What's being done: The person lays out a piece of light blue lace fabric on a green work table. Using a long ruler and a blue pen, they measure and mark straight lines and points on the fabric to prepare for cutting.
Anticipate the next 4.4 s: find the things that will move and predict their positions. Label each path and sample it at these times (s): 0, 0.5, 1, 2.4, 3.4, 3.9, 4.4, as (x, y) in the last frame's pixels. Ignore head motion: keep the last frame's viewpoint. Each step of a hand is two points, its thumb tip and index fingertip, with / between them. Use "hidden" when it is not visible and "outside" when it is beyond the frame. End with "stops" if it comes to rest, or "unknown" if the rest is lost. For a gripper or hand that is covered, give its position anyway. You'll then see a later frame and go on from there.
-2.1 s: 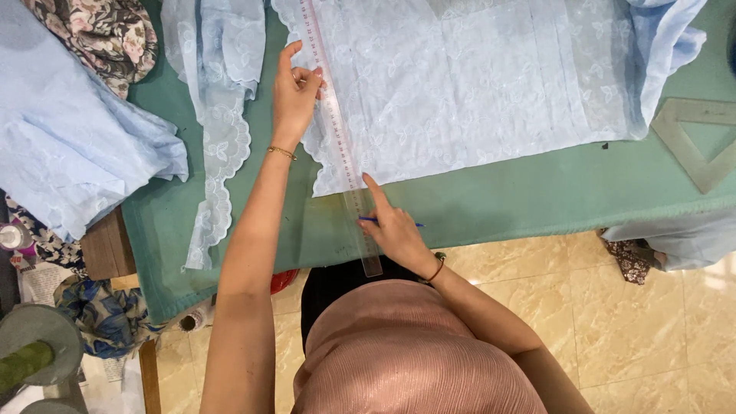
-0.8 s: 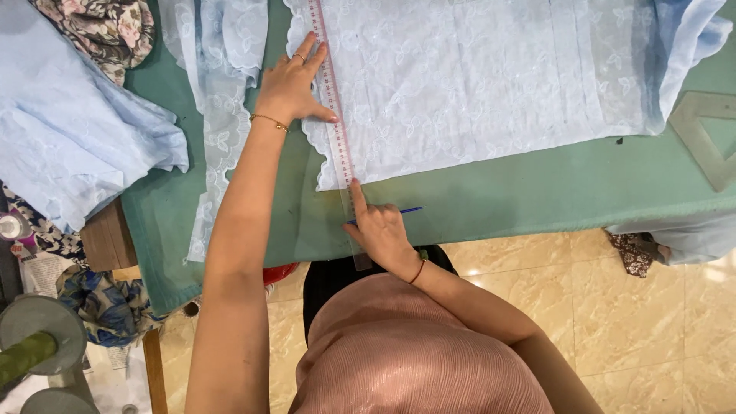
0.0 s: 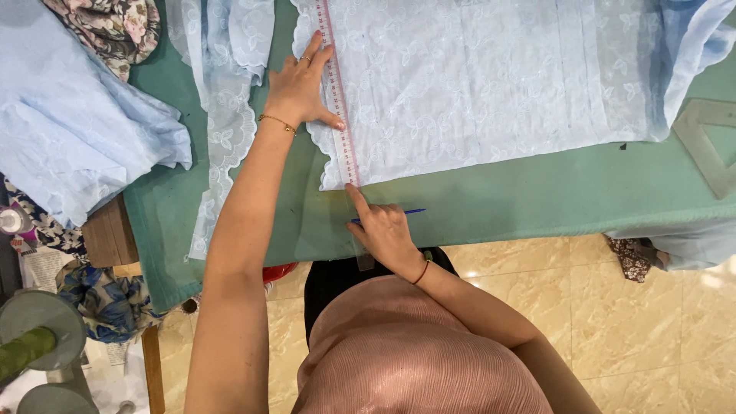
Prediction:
long clear ruler with red markings: (339, 127) (340, 128) (337, 129) (339, 132) (386, 127) (451, 144) (553, 189)
blue pen: (389, 215) (389, 215) (398, 121) (407, 188) (427, 191) (511, 257) (562, 285)
left hand: (337, 133)/(328, 48) (336, 137)/(330, 48) (335, 139)/(322, 46) (338, 139)/(319, 49) (328, 56)/(315, 31) (456, 133)/(461, 137) (542, 148)/(556, 110)
right hand: (350, 227)/(351, 183) (351, 227)/(352, 184) (388, 117)/(380, 119) (393, 186)/(390, 192) (419, 190)/(411, 186) (487, 256)/(503, 234) (540, 275)/(566, 257)

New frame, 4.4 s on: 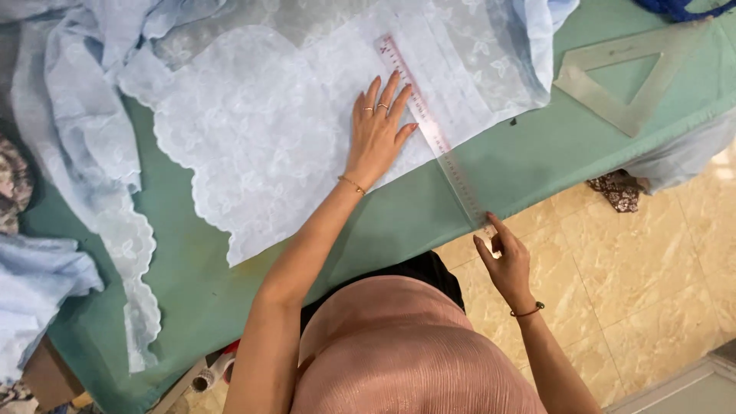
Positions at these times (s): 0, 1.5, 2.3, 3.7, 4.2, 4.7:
long clear ruler with red markings: (444, 159) (466, 178) (462, 174) (523, 235) (525, 229) (534, 234)
blue pen: (497, 241) (527, 150) (415, 21) (540, 243) (545, 241) (556, 241)
left hand: (414, 127)/(406, 90) (419, 119)/(411, 84) (433, 125)/(409, 87) (483, 173)/(471, 139) (461, 162)/(460, 176) (468, 164)/(465, 123)
right hand: (476, 240)/(490, 214) (557, 147)/(533, 138) (416, 7)/(413, 20) (507, 236)/(519, 210) (510, 236)/(517, 205) (525, 238)/(522, 209)

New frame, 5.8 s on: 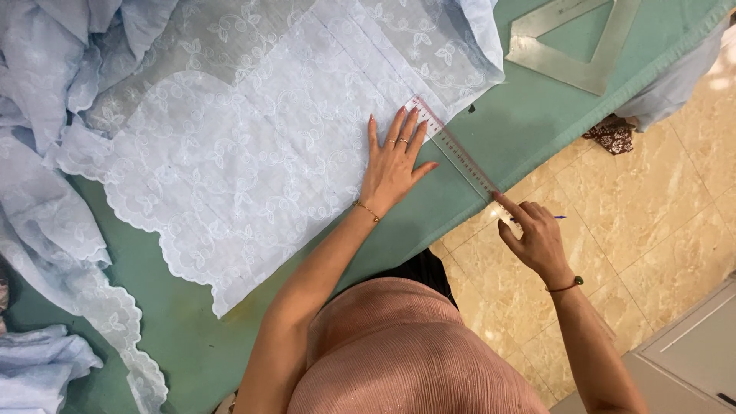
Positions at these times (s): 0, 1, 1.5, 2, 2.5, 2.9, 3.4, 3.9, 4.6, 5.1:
long clear ruler with red markings: (511, 215) (500, 207) (500, 207) (503, 207) (489, 200) (470, 201) (468, 201) (469, 198) stops
blue pen: (535, 219) (448, 78) (436, 77) (498, 146) (493, 182) (530, 87) (532, 45) (529, 70) (536, 58) (507, 113)
left hand: (437, 164)/(423, 122) (437, 165)/(423, 124) (436, 164)/(423, 124) (436, 163)/(422, 123) (438, 179)/(440, 138) (425, 170)/(426, 139) (425, 171)/(423, 134) stops
right hand: (502, 220)/(498, 192) (450, 63)/(446, 72) (435, 60)/(435, 72) (488, 146)/(484, 140) (462, 195)/(459, 163) (508, 91)/(515, 71) (506, 37)/(514, 17) (489, 94)/(485, 67) (479, 67)/(503, 49) (446, 146)/(447, 109)

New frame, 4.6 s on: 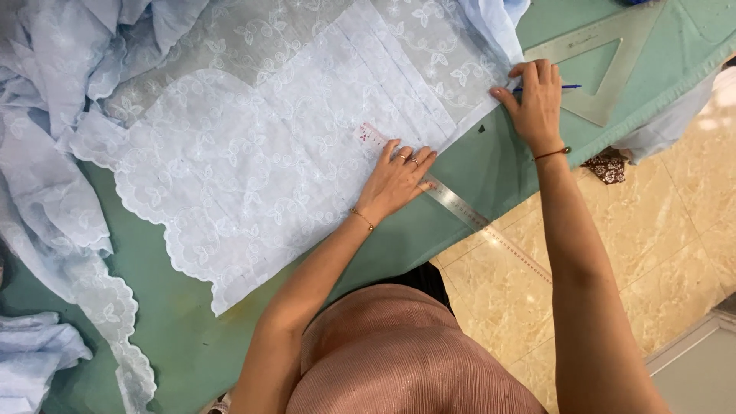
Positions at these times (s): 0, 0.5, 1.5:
blue pen: (546, 87) (517, 138) (512, 215)
left hand: (433, 185)/(433, 151) (431, 185)/(431, 150) (422, 176)/(422, 132)
right hand: (491, 91)/(515, 76) (455, 165)/(458, 130) (466, 218)/(473, 190)

